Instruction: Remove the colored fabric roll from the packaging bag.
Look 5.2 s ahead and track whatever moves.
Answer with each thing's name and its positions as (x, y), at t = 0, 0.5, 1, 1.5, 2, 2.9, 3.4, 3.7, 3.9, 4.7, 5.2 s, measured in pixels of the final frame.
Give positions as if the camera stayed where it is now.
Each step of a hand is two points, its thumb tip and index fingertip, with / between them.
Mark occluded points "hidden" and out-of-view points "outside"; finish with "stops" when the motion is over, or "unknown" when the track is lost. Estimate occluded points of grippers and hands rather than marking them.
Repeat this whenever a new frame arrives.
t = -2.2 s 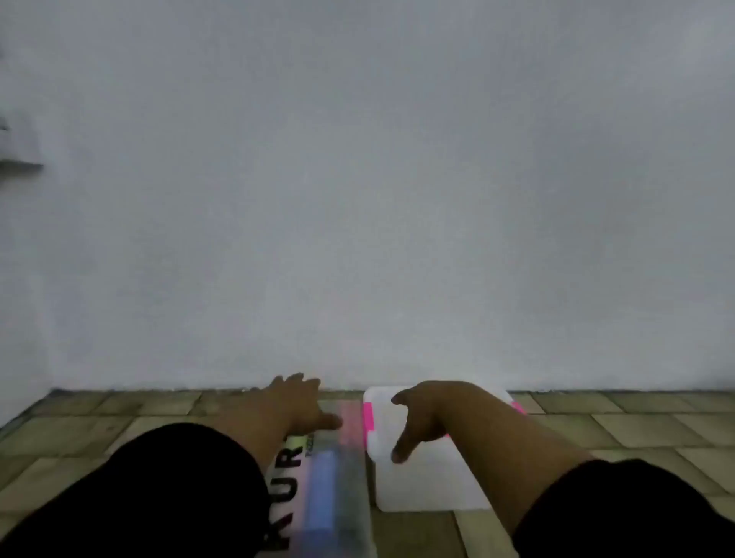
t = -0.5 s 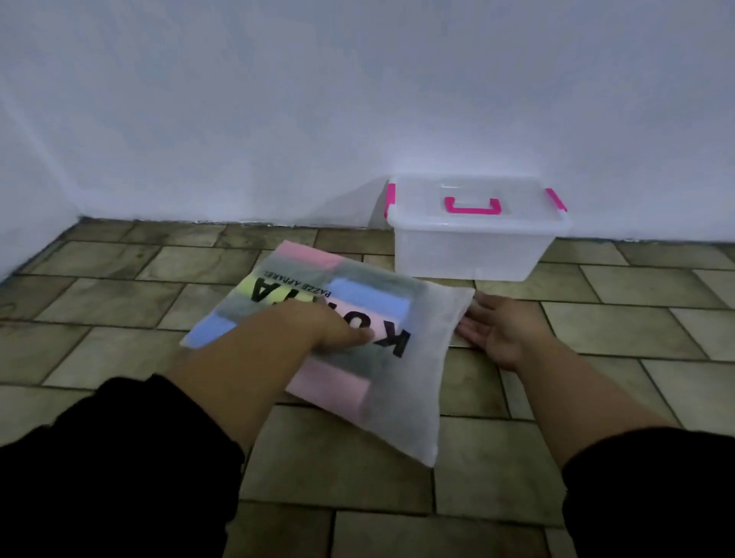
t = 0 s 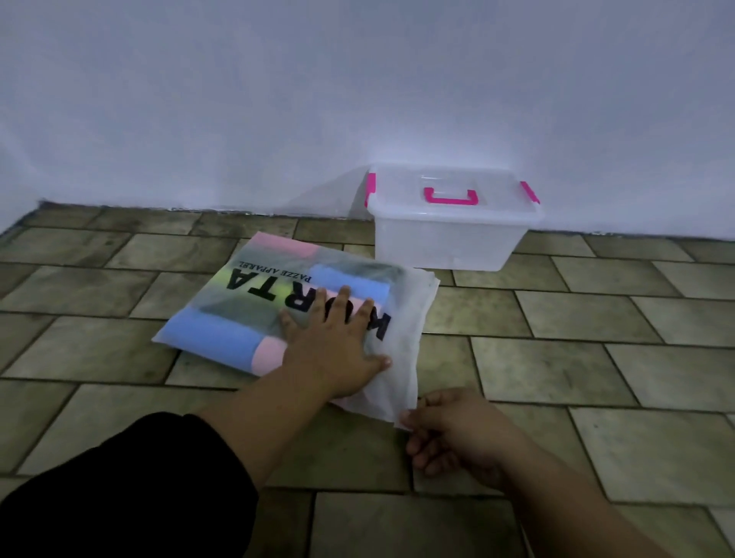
blue fabric roll: (350, 285) (350, 285) (350, 285) (350, 285) (350, 285) (350, 285) (350, 285) (350, 285) (350, 285) (364, 288) (374, 293)
left hand: (392, 353)/(372, 296) (396, 409)/(393, 418) (398, 408)/(391, 413) (453, 365)/(411, 347) (395, 322)/(378, 332) (334, 304)/(369, 277) (353, 303)/(369, 282) (382, 318)/(362, 274) (349, 313)/(353, 282) (350, 313)/(354, 270) (376, 312)/(355, 277)
right hand: (401, 418)/(406, 431) (410, 421)/(410, 437) (440, 296)/(445, 298) (441, 287)/(436, 308) (393, 333)/(386, 357) (363, 383)/(362, 369) (424, 351)/(418, 348) (407, 323)/(401, 322) (413, 326)/(411, 313) (380, 293)/(385, 299) (389, 301)/(393, 302)

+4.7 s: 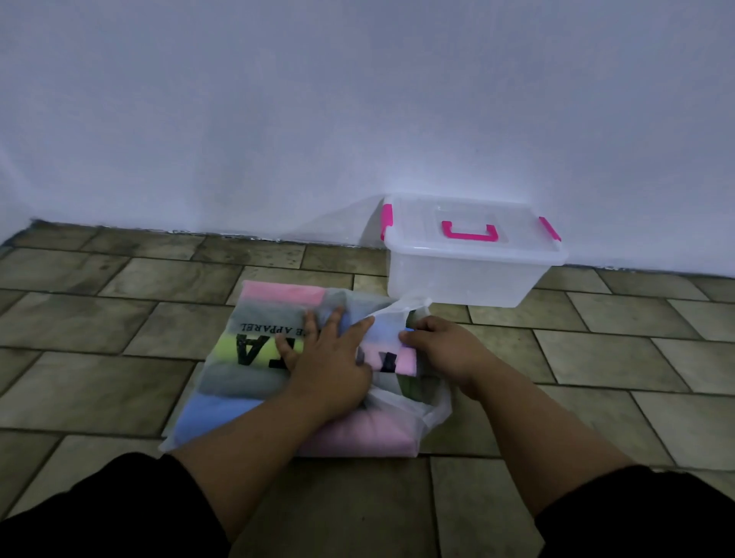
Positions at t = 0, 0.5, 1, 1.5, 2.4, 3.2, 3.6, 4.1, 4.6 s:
frosted KURTA packaging bag: (308, 370) (310, 372) (311, 376) (315, 376) (312, 379) (312, 377) (319, 378) (322, 379) (315, 379)
blue fabric roll: (385, 331) (397, 341) (403, 338) (470, 355) (448, 321) stops
light pink fabric roll: (390, 360) (390, 360) (390, 360) (390, 360) (403, 370) (471, 361) (501, 335) (513, 329) (513, 329)
dark green fabric roll: (433, 341) (433, 341) (433, 341) (433, 341) (433, 341) (433, 341) (433, 341) (405, 342) (457, 342)
left hand: (366, 354)/(370, 307) (395, 355)/(370, 314) (393, 362)/(371, 316) (394, 365)/(373, 318) (383, 367)/(364, 319) (382, 362)/(363, 315) (410, 354)/(379, 311) (377, 339)/(376, 304) (368, 355)/(358, 309)
right hand: (399, 334)/(402, 339) (408, 343)/(413, 344) (403, 343)/(423, 337) (509, 347)/(513, 336) (421, 374)/(419, 368) (500, 351)/(502, 332) (517, 361)/(534, 341) (409, 361)/(402, 333) (485, 354)/(473, 324)

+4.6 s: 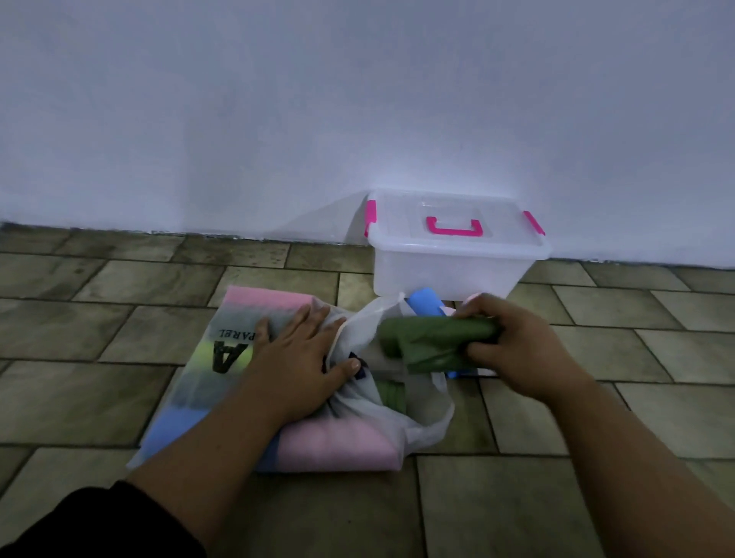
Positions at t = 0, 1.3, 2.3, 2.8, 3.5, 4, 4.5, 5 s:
frosted KURTA packaging bag: (299, 382) (284, 390) (294, 387) (288, 389) (282, 392) (288, 391) (307, 393) (309, 385)
dark green fabric roll: (439, 343) (465, 336) stops
dark green fabric roll: (388, 395) (386, 429) (501, 463) stops
light pink fabric roll: (339, 445) (339, 445) (339, 445) (376, 441) (448, 394) (517, 411) (532, 424) (532, 424)
dark green fabric roll: (250, 323) (250, 323) (250, 323) (250, 323) (250, 323) (250, 323) (250, 323) (298, 325)
yellow-green fabric roll: (225, 357) (225, 357) (225, 357) (225, 357) (225, 357) (225, 357) (225, 357) (277, 369)
coral red fabric roll: (268, 299) (268, 299) (268, 299) (268, 299) (268, 299) (268, 299) (268, 299) (301, 285)
dark green fabric roll: (207, 391) (207, 391) (207, 391) (207, 391) (207, 391) (207, 391) (207, 391) (261, 405)
blue fabric roll: (184, 435) (184, 435) (184, 435) (184, 435) (184, 435) (184, 435) (184, 435) (236, 463)
left hand: (353, 355)/(343, 309) (368, 409)/(346, 331) (346, 440)/(357, 350) (366, 443)/(349, 347) (361, 437)/(335, 343) (371, 448)/(351, 359) (240, 340)/(218, 331) (235, 287)/(243, 287)
right hand: (471, 351)/(458, 322) (385, 431)/(360, 388) (431, 467)/(410, 413) (407, 457)/(401, 443) (483, 408)/(476, 372) (519, 440)/(534, 415) (391, 477)/(424, 405) (394, 489)/(420, 411)

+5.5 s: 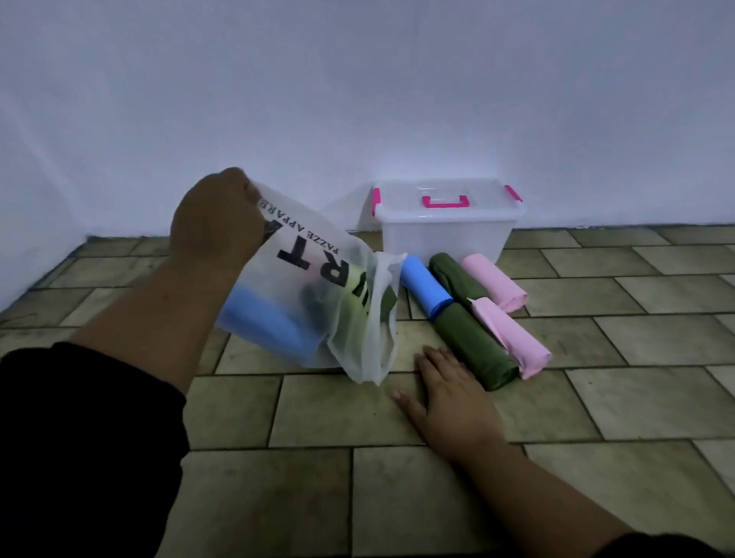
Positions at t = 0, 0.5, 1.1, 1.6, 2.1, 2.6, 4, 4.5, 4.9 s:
frosted KURTA packaging bag: (310, 288) (290, 316) (295, 331) (295, 328) (293, 330) (298, 331) (307, 335) (330, 318) (320, 314)
dark green fabric roll: (381, 297) (377, 289) (377, 289) (378, 284) (468, 257) (453, 256) (480, 261) stops
yellow-green fabric roll: (358, 301) (436, 265) stops
coral red fabric roll: (318, 258) (309, 274) (309, 274) (309, 274) (309, 274) (309, 274) (309, 274) (355, 281) (405, 321)
dark green fabric roll: (327, 320) (333, 339) (337, 354) (337, 354) (337, 354) (337, 354) hidden hidden (400, 360)
blue fabric roll: (268, 326) (237, 347) (237, 347) (237, 347) (237, 347) (237, 347) (237, 347) (302, 349) (322, 357)
left hand: (245, 185)/(243, 190) (338, 304)/(311, 281) (344, 303)/(345, 272) (350, 303)/(342, 271) (344, 305)/(339, 276) (342, 309)/(339, 290) (301, 295)/(262, 266) (292, 235)/(304, 216) (236, 234)/(237, 218)
right hand: (397, 387)/(416, 346) (397, 387)/(416, 347) (404, 332)/(406, 312) (378, 299)/(381, 280) (499, 269)/(496, 255) (448, 280)/(462, 255) (393, 364)/(405, 327) (399, 380)/(407, 346) (403, 386)/(421, 348)

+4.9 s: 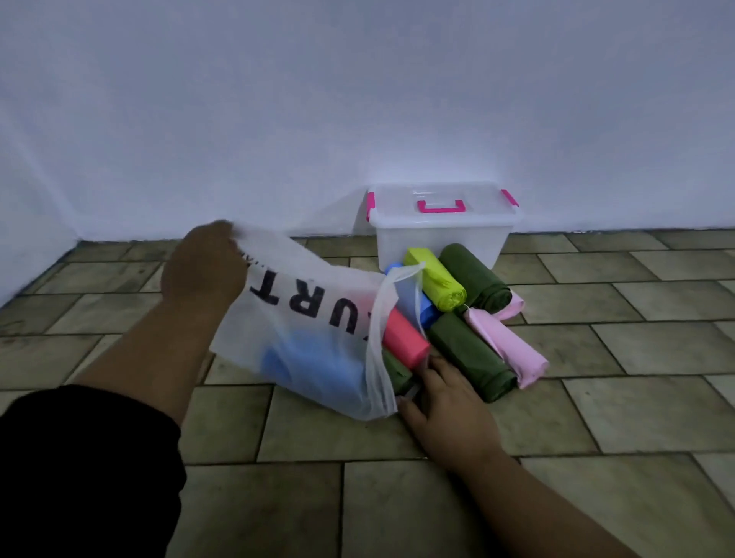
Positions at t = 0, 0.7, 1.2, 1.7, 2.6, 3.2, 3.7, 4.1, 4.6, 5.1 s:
frosted KURTA packaging bag: (312, 322) (295, 333) (294, 330) (297, 335) (292, 334) (294, 336) (320, 333) (336, 300) (304, 325) (254, 310)
coral red fabric roll: (397, 331) (393, 325) (435, 323) (476, 343) (527, 361) stops
dark green fabric roll: (393, 370) (384, 371) (384, 371) (384, 371) (439, 356) (481, 361) stops
blue fabric roll: (312, 368) (269, 373) (269, 373) (269, 373) (269, 373) (269, 373) (315, 373) (383, 366) (381, 374) (432, 341)
left hand: (225, 241)/(227, 224) (367, 357)/(345, 305) (366, 352)/(342, 302) (367, 352)/(343, 302) (363, 353)/(341, 304) (367, 352)/(341, 305) (241, 279)/(236, 268) (252, 220)/(253, 208) (360, 395)/(341, 333) (336, 327)/(293, 307)
right hand: (397, 397)/(415, 357) (396, 346)/(404, 326) (451, 361)/(454, 325) (517, 387)/(512, 353) (454, 395)/(463, 368) (383, 404)/(390, 360) (406, 401)/(413, 369) (412, 403)/(421, 376) (395, 386)/(391, 355) (437, 376)/(438, 332)

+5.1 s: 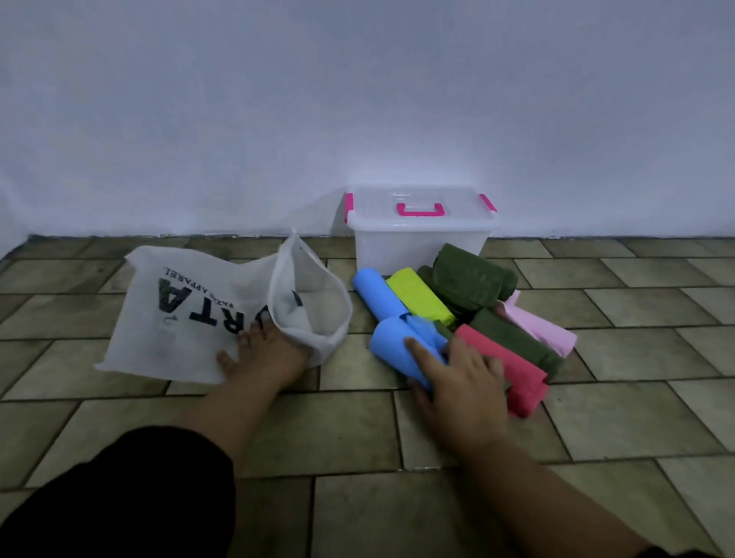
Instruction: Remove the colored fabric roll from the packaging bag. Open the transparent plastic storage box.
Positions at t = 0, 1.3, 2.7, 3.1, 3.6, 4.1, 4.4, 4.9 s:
frosted KURTA packaging bag: (224, 313) (227, 297) stops
dark green fabric roll: (517, 342) (448, 339) (448, 363) stops
light pink fabric roll: (540, 327) (468, 327) (481, 354) stops
coral red fabric roll: (505, 367) (442, 388) (424, 373) stops
dark green fabric roll: (446, 337) (402, 377) (387, 368) stops
blue fabric roll: (409, 347) (361, 342) (348, 352) stops
transparent box lid with pink handle: (420, 208) (420, 208) (394, 202) (394, 199) (499, 160) (538, 229) (535, 259) (538, 257)
left hand: (311, 332)/(266, 310) (387, 378)/(371, 308) (317, 187)/(298, 184) (357, 233)/(308, 187) (357, 228)/(317, 196) (353, 229)/(319, 198) (353, 229)/(320, 199) (384, 273)/(371, 228)
right hand: (413, 383)/(414, 339) (434, 352)/(477, 313) (461, 194)/(469, 193) (436, 226)/(426, 218) (524, 216)/(528, 207) (539, 285)/(544, 272) (526, 293)/(534, 282) (476, 309)/(475, 291)

